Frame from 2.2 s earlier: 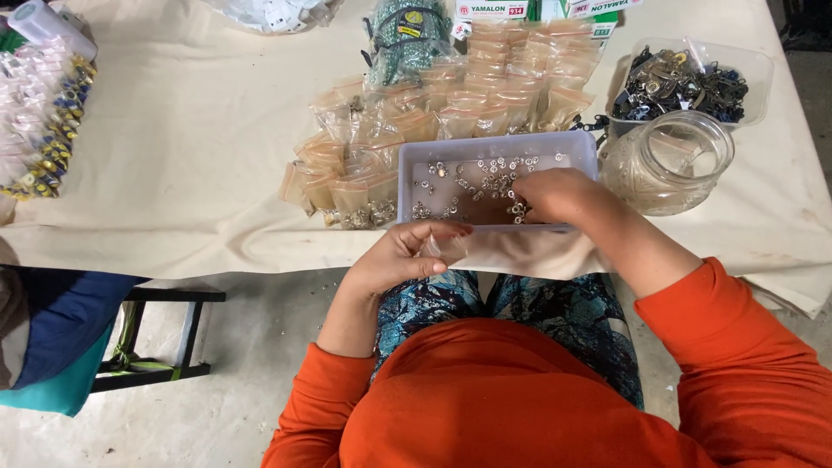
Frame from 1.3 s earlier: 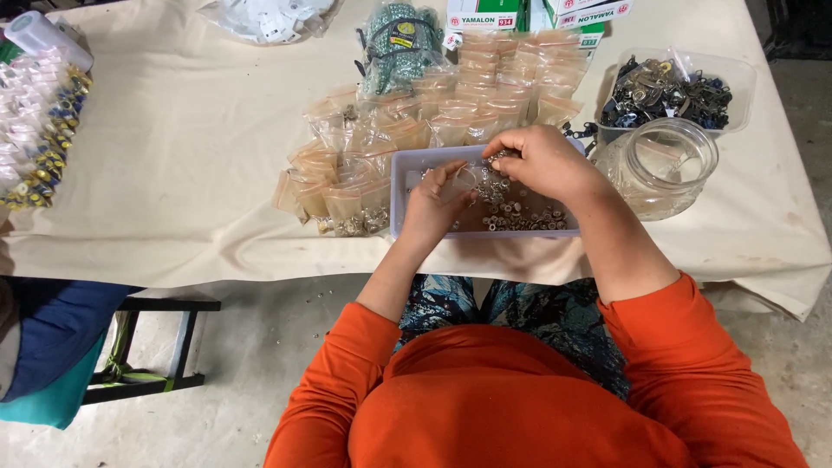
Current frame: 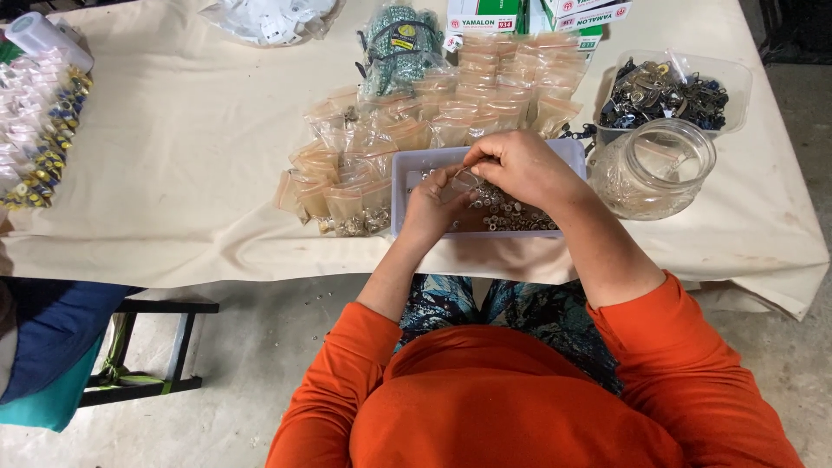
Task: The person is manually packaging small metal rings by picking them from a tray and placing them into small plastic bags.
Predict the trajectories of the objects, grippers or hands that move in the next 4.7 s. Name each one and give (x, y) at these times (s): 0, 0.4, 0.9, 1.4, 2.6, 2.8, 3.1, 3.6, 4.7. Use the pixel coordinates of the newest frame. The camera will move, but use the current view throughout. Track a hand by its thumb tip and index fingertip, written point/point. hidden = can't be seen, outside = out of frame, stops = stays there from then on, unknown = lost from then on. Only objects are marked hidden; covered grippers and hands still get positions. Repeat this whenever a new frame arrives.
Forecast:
small clear zip bag: (459, 185) (460, 187) (455, 180) (452, 179) (462, 184) (464, 185) (465, 185) (462, 187) (436, 176)
pinch of small metal rings: hidden hidden hidden (500, 193) (492, 163) (490, 160) (490, 159) (486, 162) hidden
left hand: (476, 197)/(471, 168) (476, 195)/(469, 167) (469, 189)/(459, 160) (471, 189)/(459, 158) (476, 194)/(472, 164) (476, 194)/(473, 165) (481, 194)/(475, 165) (479, 193)/(474, 165) (450, 185)/(438, 154)
right hand: (478, 170)/(466, 170) (474, 173)/(465, 177) (494, 223)/(504, 208) (505, 205)/(493, 200) (488, 177)/(477, 166) (485, 172)/(476, 164) (485, 171)/(476, 166) (479, 174)/(473, 170) (472, 188)/(464, 189)

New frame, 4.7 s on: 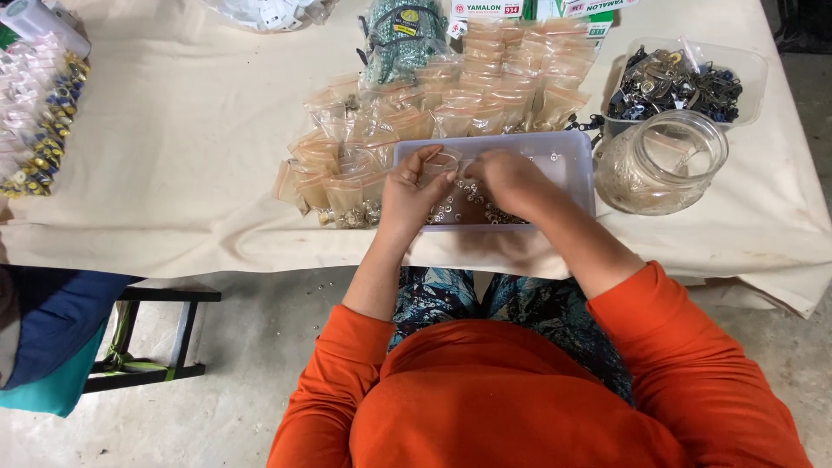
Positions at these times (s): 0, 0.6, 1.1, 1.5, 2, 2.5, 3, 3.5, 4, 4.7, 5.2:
small clear zip bag: (439, 168) (412, 168) (437, 174) (447, 176) (469, 176) (467, 178) (466, 179) stops
pinch of small metal rings: hidden hidden hidden (506, 201) (500, 144) (492, 150) (490, 160) (488, 161) (474, 174) hidden hidden
left hand: (454, 177)/(442, 146) (424, 175)/(409, 142) (453, 188)/(440, 154) (462, 187)/(452, 153) (477, 188)/(476, 158) (475, 188)/(475, 159) (475, 187)/(475, 158) (473, 189)/(476, 164) (479, 192)/(480, 165) (468, 193)/(470, 163) (472, 195)/(470, 165)
right hand: (476, 181)/(468, 182) (433, 224)/(442, 218) (516, 215)/(531, 199) (513, 212)/(512, 207) (499, 149)/(491, 141) (490, 168)/(482, 162) (486, 170)/(479, 164) (481, 170)/(473, 170) (478, 172)/(469, 175) (507, 212)/(507, 187) (518, 199)/(510, 184)

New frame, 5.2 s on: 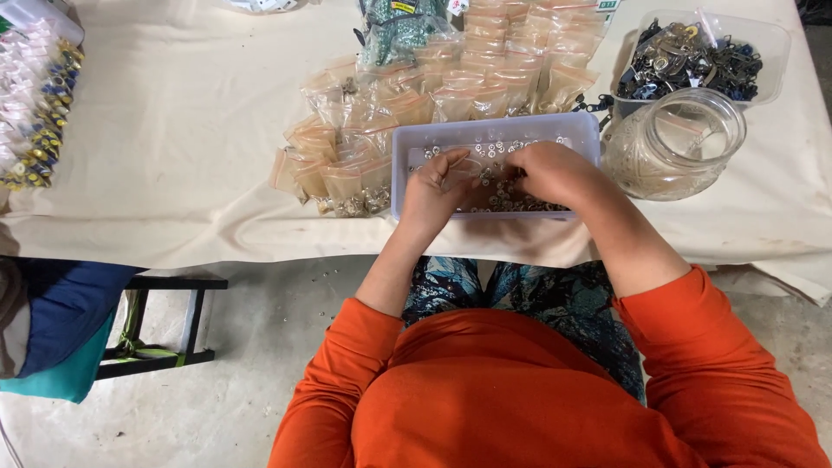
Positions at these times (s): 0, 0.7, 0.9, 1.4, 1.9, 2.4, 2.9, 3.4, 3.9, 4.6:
small clear zip bag: (463, 172) (470, 171) (469, 172) (468, 173) (468, 173) (467, 173) (473, 169) (480, 217) (280, 198) (280, 184)
pinch of small metal rings: (512, 172) (499, 151) (484, 152) (484, 158) hidden hidden hidden hidden hidden hidden
left hand: (473, 183)/(470, 152) (482, 183)/(475, 150) (481, 177)/(480, 149) (483, 181)/(482, 151) (483, 178)/(482, 150) (485, 178)/(484, 151) (485, 189)/(468, 137) (484, 239)/(493, 224) (294, 220)/(291, 205) (292, 199)/(271, 174)
right hand: (520, 186)/(512, 171) (506, 153)/(495, 147) (491, 157)/(478, 153) (486, 161)/(477, 156) (482, 159)/(477, 157) (479, 160)/(470, 161) (493, 160)/(492, 165) (495, 205)/(497, 200) (518, 278)/(505, 265) (543, 280)/(528, 276)

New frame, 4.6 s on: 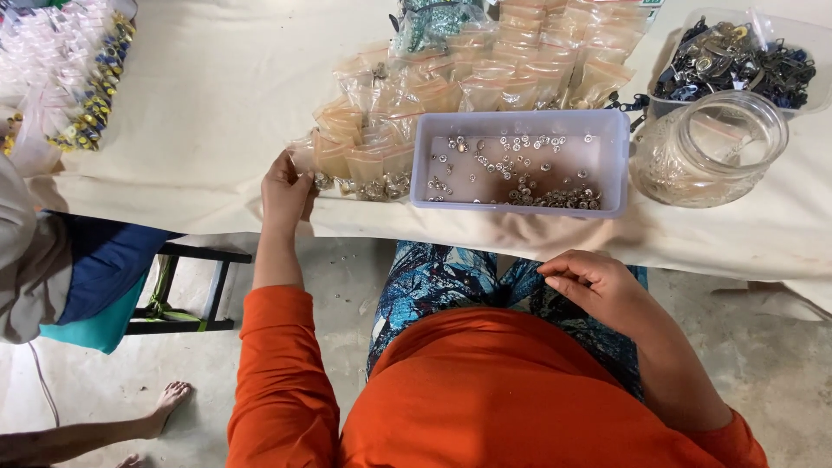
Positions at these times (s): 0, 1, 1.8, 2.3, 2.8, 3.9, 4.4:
small clear zip bag: hidden hidden hidden (604, 155) (521, 192) (507, 216) (504, 221)
left hand: (314, 176)/(296, 150) (474, 246)/(457, 202) (497, 259)/(491, 206) (502, 233)/(496, 177) (503, 250)/(489, 178) (504, 236)/(506, 218) (499, 227)/(492, 229)
right hand: (554, 274)/(539, 268) (758, 128)/(752, 123) (708, 163)/(694, 167) (646, 168)/(629, 170) (549, 191)/(551, 195) (531, 209)/(528, 206) (534, 223)/(536, 203)

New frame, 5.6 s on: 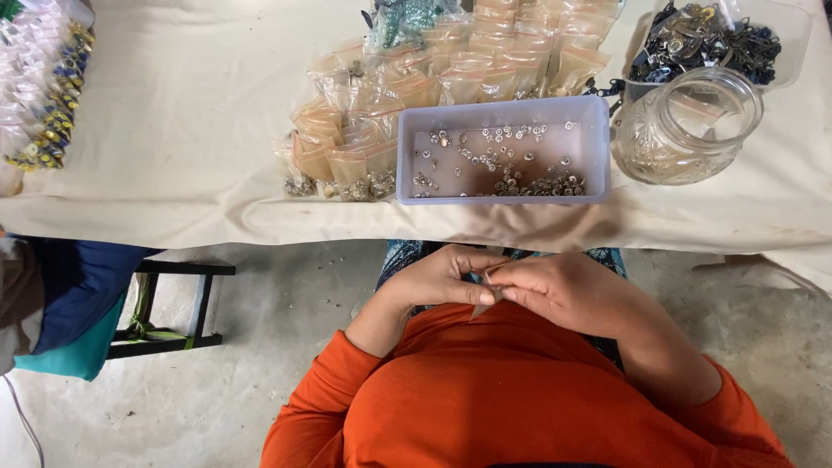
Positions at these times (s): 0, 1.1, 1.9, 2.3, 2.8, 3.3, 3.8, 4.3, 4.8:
small clear zip bag: (486, 291) (493, 285) (492, 293) (486, 287) (433, 174) (446, 147) (462, 148) stops
pinch of small metal rings: hidden hidden hidden hidden (498, 179) (506, 149) (502, 133) (487, 117) (482, 117)
left hand: (494, 307)/(517, 272) (488, 309)/(515, 274) (486, 317)/(515, 286) (481, 312)/(508, 283) (444, 197)/(433, 146) (466, 163)/(444, 118) (481, 166)/(460, 123) stops
right hand: (508, 294)/(487, 284) (524, 147)/(514, 141) (428, 184)/(425, 167) (471, 181)/(476, 178) (496, 196)/(510, 175) (500, 168)/(494, 158) (507, 136)/(501, 121) (487, 129)/(471, 123) (480, 127)/(464, 120)

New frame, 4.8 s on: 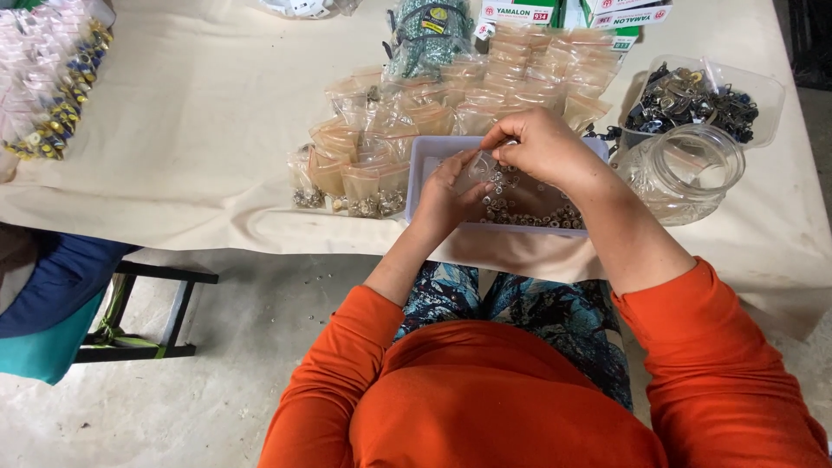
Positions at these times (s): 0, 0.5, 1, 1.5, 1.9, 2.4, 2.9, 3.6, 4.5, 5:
small clear zip bag: (476, 173) (476, 172) (475, 174) (478, 173) (462, 167) (459, 162) (461, 164) (462, 169) (473, 173) (473, 174)
pinch of small metal rings: hidden hidden hidden hidden hidden hidden hidden (522, 203) (509, 152) (493, 158)
left hand: (491, 188)/(477, 151) (492, 187)/(477, 151) (492, 187)/(475, 155) (492, 187)/(476, 154) (479, 174)/(464, 144) (474, 172)/(459, 141) (477, 175)/(460, 143) (479, 179)/(463, 146) (489, 187)/(474, 154) (490, 186)/(475, 154)
right hand: (498, 154)/(484, 146) (494, 152)/(481, 146) (490, 155)/(477, 152) (502, 147)/(479, 150) (510, 181)/(504, 175) (491, 216)/(494, 209) (528, 209)/(543, 215) (526, 212)/(526, 207) (509, 157)/(507, 143) (496, 165)/(491, 152)

